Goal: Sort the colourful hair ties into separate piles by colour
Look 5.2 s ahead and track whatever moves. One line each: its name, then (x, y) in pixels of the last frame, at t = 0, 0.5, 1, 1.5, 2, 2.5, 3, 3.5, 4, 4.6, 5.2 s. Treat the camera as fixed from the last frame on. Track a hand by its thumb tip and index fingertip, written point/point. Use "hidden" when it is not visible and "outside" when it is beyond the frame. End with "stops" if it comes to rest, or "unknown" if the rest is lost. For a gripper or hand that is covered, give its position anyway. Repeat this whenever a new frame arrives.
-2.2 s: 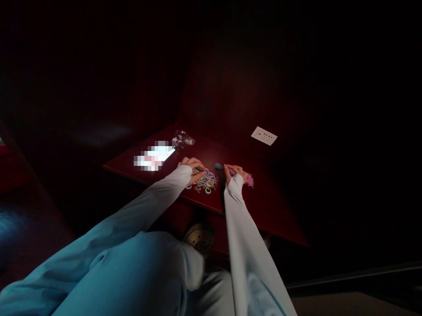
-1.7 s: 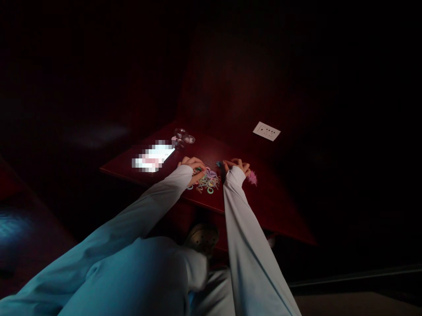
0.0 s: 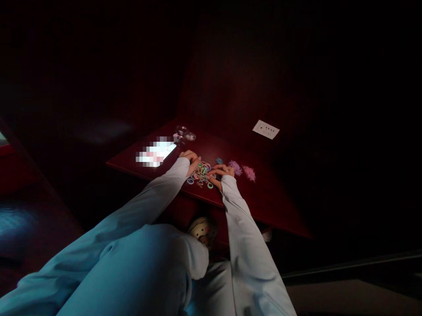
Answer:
purple hair tie: (208, 176) (221, 165) hidden hidden hidden hidden hidden hidden hidden hidden hidden
left hand: (198, 158)/(193, 166) (201, 164)/(199, 168) (202, 174)/(208, 172) (204, 178)/(207, 176) (205, 172)/(204, 172) (204, 167)/(203, 169) stops
right hand: (206, 175)/(207, 177) (221, 162)/(220, 167) (224, 152)/(223, 160) (239, 157)/(229, 161) (233, 155)/(223, 161) (206, 163)/(206, 166) (229, 158)/(227, 161) (231, 159)/(227, 161) (219, 183)/(221, 181) (223, 178)/(224, 180) (219, 176)/(224, 180)

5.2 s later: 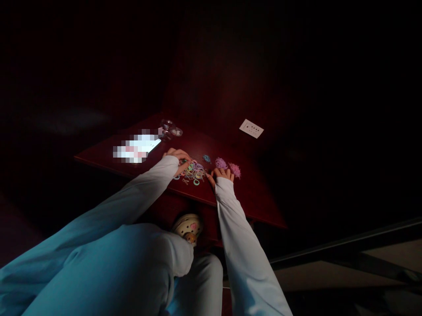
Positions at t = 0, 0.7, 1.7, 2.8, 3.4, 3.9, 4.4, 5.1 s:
left hand: (189, 161)/(189, 163) (189, 161)/(190, 163) (189, 156)/(190, 160) (187, 158)/(189, 161) (188, 160)/(190, 163) (192, 165)/(192, 166) (192, 166)/(192, 167) (195, 170)/(193, 169)
right hand: (205, 172)/(210, 176) (207, 171)/(211, 176) (210, 155)/(211, 160) (191, 176)/(190, 173) (194, 171)/(193, 171) (194, 170)/(195, 171) (197, 167)/(197, 165) (196, 167)/(195, 169)

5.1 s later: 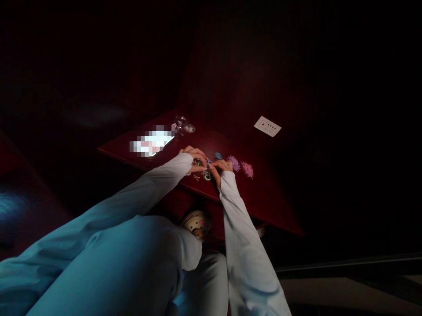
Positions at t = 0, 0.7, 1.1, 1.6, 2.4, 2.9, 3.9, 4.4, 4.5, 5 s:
left hand: (206, 168)/(204, 166) (203, 166)/(201, 166) (199, 164)/(200, 161) (201, 161)/(201, 161) (201, 160)/(201, 161) (200, 160)/(200, 161) (189, 139)/(188, 138) (185, 134)/(186, 138) (186, 135)/(188, 139) (189, 136)/(190, 143)
right hand: (207, 164)/(206, 166) (216, 159)/(214, 164) (227, 156)/(226, 159) (223, 152)/(221, 159) (233, 149)/(222, 160) (237, 154)/(229, 158) (204, 157)/(203, 162) (187, 168)/(189, 164) (186, 169)/(189, 163) (187, 165)/(189, 164)

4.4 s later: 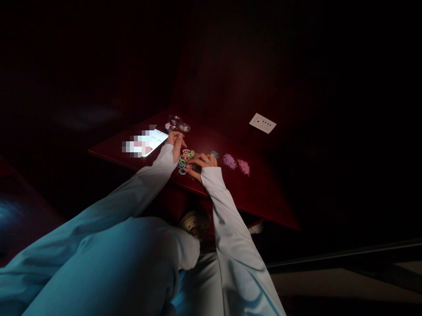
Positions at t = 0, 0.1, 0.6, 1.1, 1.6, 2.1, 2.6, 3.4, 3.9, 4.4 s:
purple hair tie: hidden hidden hidden (191, 158) (203, 153) (220, 152) hidden hidden hidden hidden
left hand: (180, 134)/(181, 137) (181, 134)/(183, 138) (184, 135)/(185, 142) (187, 139)/(187, 144) (188, 142)/(189, 145) (189, 144)/(189, 147) (190, 146)/(189, 148) (188, 147)/(188, 144) (187, 148)/(187, 146) (181, 141)/(185, 144)
right hand: (183, 168)/(185, 163) (182, 168)/(185, 162) (182, 164)/(185, 163) (187, 159)/(188, 159) (205, 151)/(203, 155) (222, 150)/(220, 155) (234, 153)/(226, 158) (254, 161)/(238, 158) (265, 170)/(245, 166) (207, 160)/(205, 164)

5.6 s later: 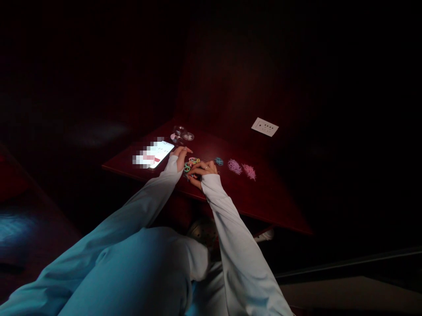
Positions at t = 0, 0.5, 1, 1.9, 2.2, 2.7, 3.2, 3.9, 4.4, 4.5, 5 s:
purple hair tie: hidden (191, 171) (226, 162) hidden hidden hidden hidden hidden hidden hidden hidden
right hand: (185, 176)/(185, 175) (187, 172)/(189, 173) (227, 159)/(227, 163) (203, 166)/(201, 170) (191, 173)/(188, 175) (189, 177)/(189, 177) (188, 183)/(186, 172) (188, 183)/(184, 177) (198, 170)/(196, 167) (199, 169)/(198, 167) (202, 168)/(202, 169)

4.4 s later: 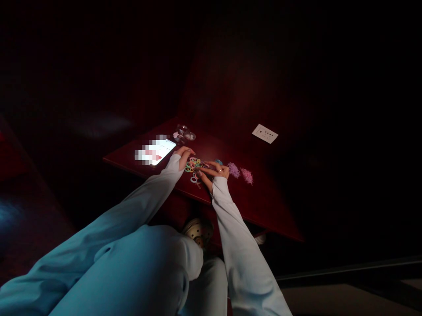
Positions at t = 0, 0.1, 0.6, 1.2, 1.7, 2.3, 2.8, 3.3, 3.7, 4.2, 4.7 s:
purple hair tie: hidden hidden hidden (198, 171) (224, 162) (231, 165) (230, 165) hidden hidden hidden hidden
purple hair tie: hidden hidden hidden hidden hidden hidden hidden hidden hidden (199, 166) (208, 164)
left hand: (188, 149)/(191, 154) (189, 149)/(192, 155) (190, 150)/(192, 155) (191, 150)/(192, 157) (194, 167)/(194, 166) (192, 166)/(193, 166) (195, 172)/(194, 171) (198, 165)/(193, 167) (203, 161)/(195, 161) (204, 161)/(199, 159) (201, 160)/(198, 159)
right hand: (198, 171)/(196, 168) (200, 170)/(198, 167) (202, 169)/(202, 170) (199, 171)/(199, 171) (226, 160)/(223, 163) (238, 165)/(232, 162) (236, 165)/(230, 163) unknown

